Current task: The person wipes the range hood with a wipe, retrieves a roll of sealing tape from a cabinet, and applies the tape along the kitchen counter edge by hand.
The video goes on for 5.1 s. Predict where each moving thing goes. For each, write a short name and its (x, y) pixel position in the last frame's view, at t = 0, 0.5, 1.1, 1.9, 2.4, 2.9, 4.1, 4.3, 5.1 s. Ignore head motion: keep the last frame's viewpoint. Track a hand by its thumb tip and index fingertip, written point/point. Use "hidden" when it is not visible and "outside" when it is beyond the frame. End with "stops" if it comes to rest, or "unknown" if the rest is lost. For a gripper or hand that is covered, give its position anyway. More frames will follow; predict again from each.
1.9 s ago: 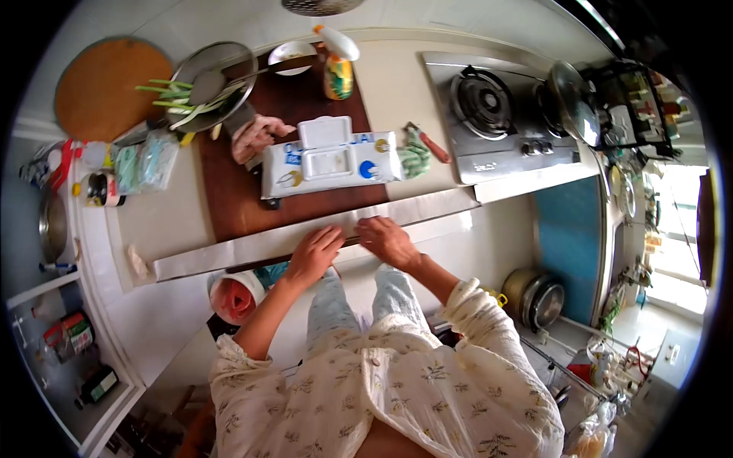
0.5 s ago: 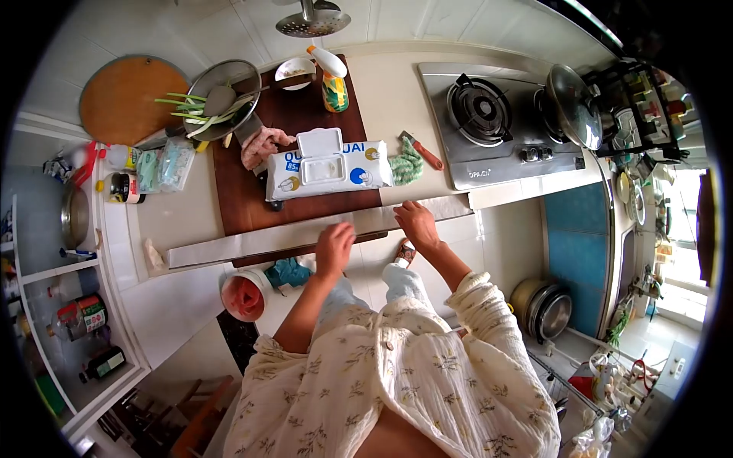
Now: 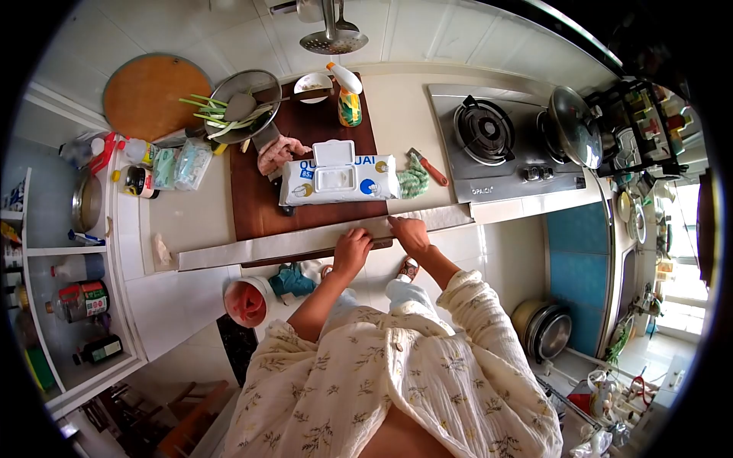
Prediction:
left hand: (371, 244)/(369, 240) (366, 232)/(366, 224) (377, 227)/(381, 221) (370, 233)/(368, 216) (377, 253)/(378, 232) (341, 261)/(345, 244) (383, 243)/(389, 234) stops
right hand: (393, 229)/(393, 222) (392, 226)/(390, 222) (391, 227)/(388, 222) (395, 225)/(393, 217) (407, 240)/(409, 223) (426, 247)/(426, 228) (409, 237)/(410, 232) stops

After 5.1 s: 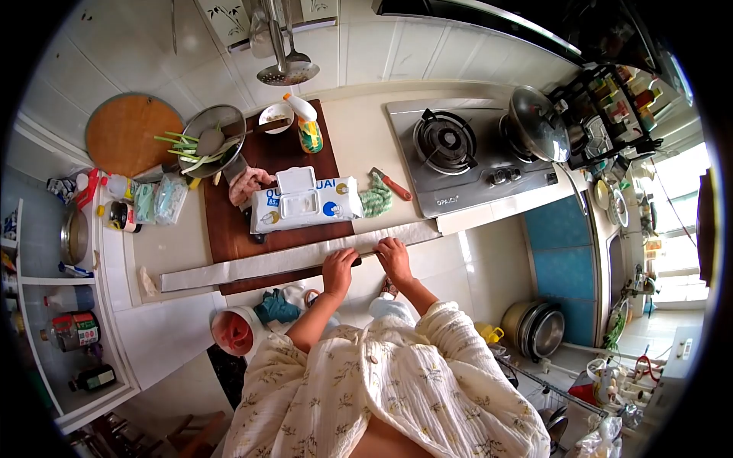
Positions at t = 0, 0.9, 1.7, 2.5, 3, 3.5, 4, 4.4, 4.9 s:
long narrow metal tray: (302, 266) (299, 268) (294, 262) (325, 246) stops
left hand: (351, 261)/(356, 254) (333, 261)/(331, 254) (336, 265)/(336, 258) (336, 257)/(332, 252) (336, 247)/(333, 247) (330, 239)/(329, 235) (313, 257)/(312, 252) (316, 266)/(310, 256) (306, 263)/(304, 256)
right hand: (377, 254)/(376, 249) (386, 245)/(385, 237) (370, 257)/(369, 253) (364, 252)/(364, 247) (362, 236)/(360, 235) (370, 240)/(369, 234) (396, 248)/(392, 237) (411, 248)/(409, 238) (414, 259)/(409, 248)

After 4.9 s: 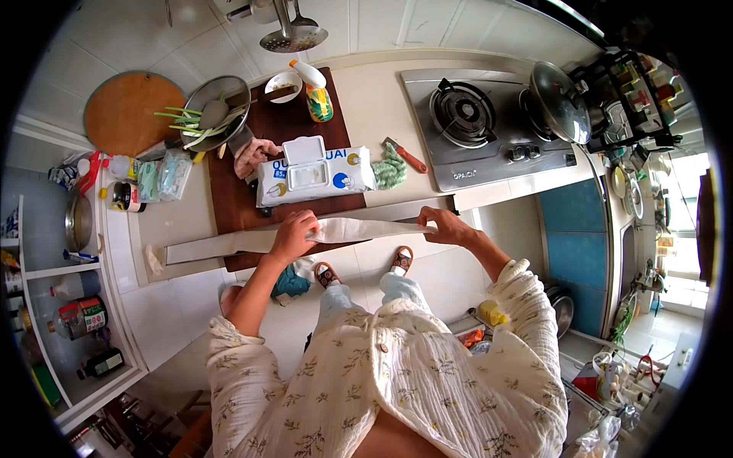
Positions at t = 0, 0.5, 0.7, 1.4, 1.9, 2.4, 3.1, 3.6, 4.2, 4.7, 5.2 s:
long white strip: (317, 230) (313, 228) (316, 228) (321, 224) (317, 227) (317, 228) (331, 225) (339, 224) (346, 220) (346, 218) (346, 210)
long narrow metal tray: (325, 216) (325, 216) (325, 216) (325, 216) (325, 216) (325, 216) (325, 216) (391, 218) (387, 204) (370, 210) (360, 209)
left hand: (314, 238)/(312, 231) (303, 235)/(304, 228) (314, 239)/(310, 232) (319, 229)/(316, 230) (320, 233)/(317, 234) (387, 242)/(400, 225) (385, 241)/(396, 222) (390, 237)/(400, 221) unknown
right hand: (428, 236)/(424, 223) (431, 239)/(433, 226) (433, 220)/(435, 212) (434, 214)/(430, 212) (432, 213)/(430, 211) (431, 214)/(430, 212) (404, 231)/(406, 216) (454, 206)/(461, 194) (459, 204)/(458, 202) (427, 215)/(438, 210) (431, 214)/(444, 210)

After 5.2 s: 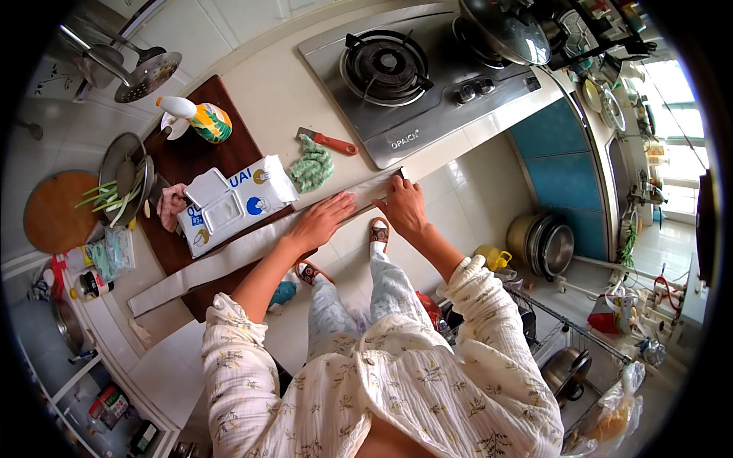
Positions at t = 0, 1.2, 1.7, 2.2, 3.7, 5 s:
long white strip: (275, 232) (256, 242) (250, 246) (255, 245) stops
long narrow metal tray: (274, 245) (258, 258) stops
left hand: (340, 222)/(354, 206) (268, 249)/(258, 239) (278, 240)/(270, 232) (276, 232)/(271, 227) (280, 238)/(278, 232) (307, 238)/(310, 223)
right hand: (374, 203)/(390, 192) (370, 203)/(371, 185) (369, 203)/(370, 186) (371, 203)/(372, 187) (353, 196)/(360, 189) (349, 191)/(354, 176)

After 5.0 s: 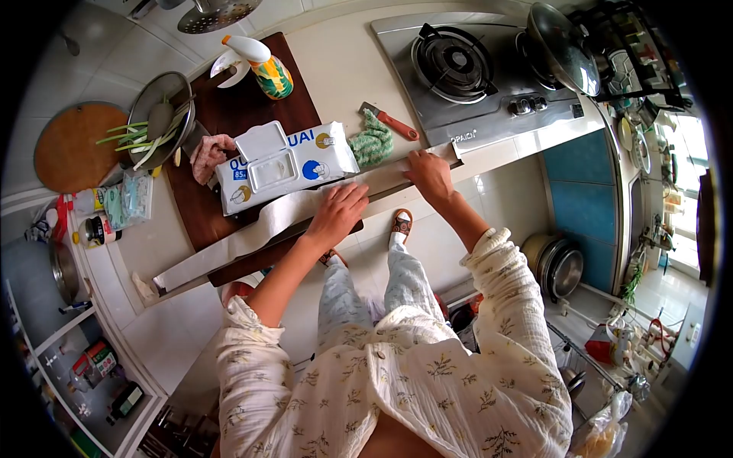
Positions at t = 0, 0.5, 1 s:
right hand: (406, 175)/(413, 161) (406, 172)/(414, 161) (375, 198)/(372, 181)

